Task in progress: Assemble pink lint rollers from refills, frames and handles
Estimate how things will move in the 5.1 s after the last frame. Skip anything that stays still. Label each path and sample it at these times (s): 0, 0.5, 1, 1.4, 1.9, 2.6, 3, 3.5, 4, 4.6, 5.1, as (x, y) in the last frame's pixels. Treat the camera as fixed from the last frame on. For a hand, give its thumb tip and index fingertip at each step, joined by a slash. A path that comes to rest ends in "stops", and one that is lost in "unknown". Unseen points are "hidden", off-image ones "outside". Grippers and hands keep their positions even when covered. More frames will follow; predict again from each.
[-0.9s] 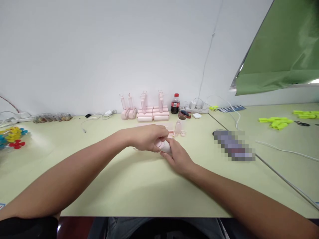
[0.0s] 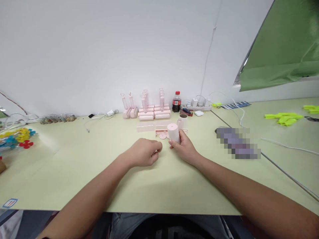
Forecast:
white lint roller refill: (173, 133) (168, 141) (167, 145) (166, 143) (165, 142) (166, 148) (165, 149) (164, 149) (164, 149) (164, 143) (165, 140)
left hand: (153, 154)/(156, 156) (141, 142)/(141, 143) (157, 145)/(161, 137) (157, 141)/(154, 139) (156, 140)/(152, 138) (158, 146)/(153, 142) (158, 146)/(152, 143) (158, 146)/(152, 143) (158, 146)/(152, 144) (157, 142)/(150, 141) (157, 141)/(151, 138)
right hand: (168, 140)/(170, 134) (165, 147)/(162, 137) (166, 147)/(162, 142) (176, 140)/(167, 136) (176, 140)/(168, 137) (176, 147)/(167, 142) (174, 149)/(167, 143) (175, 152)/(166, 144) (174, 152)/(166, 144) (174, 142)/(172, 136) (177, 133)/(174, 133)

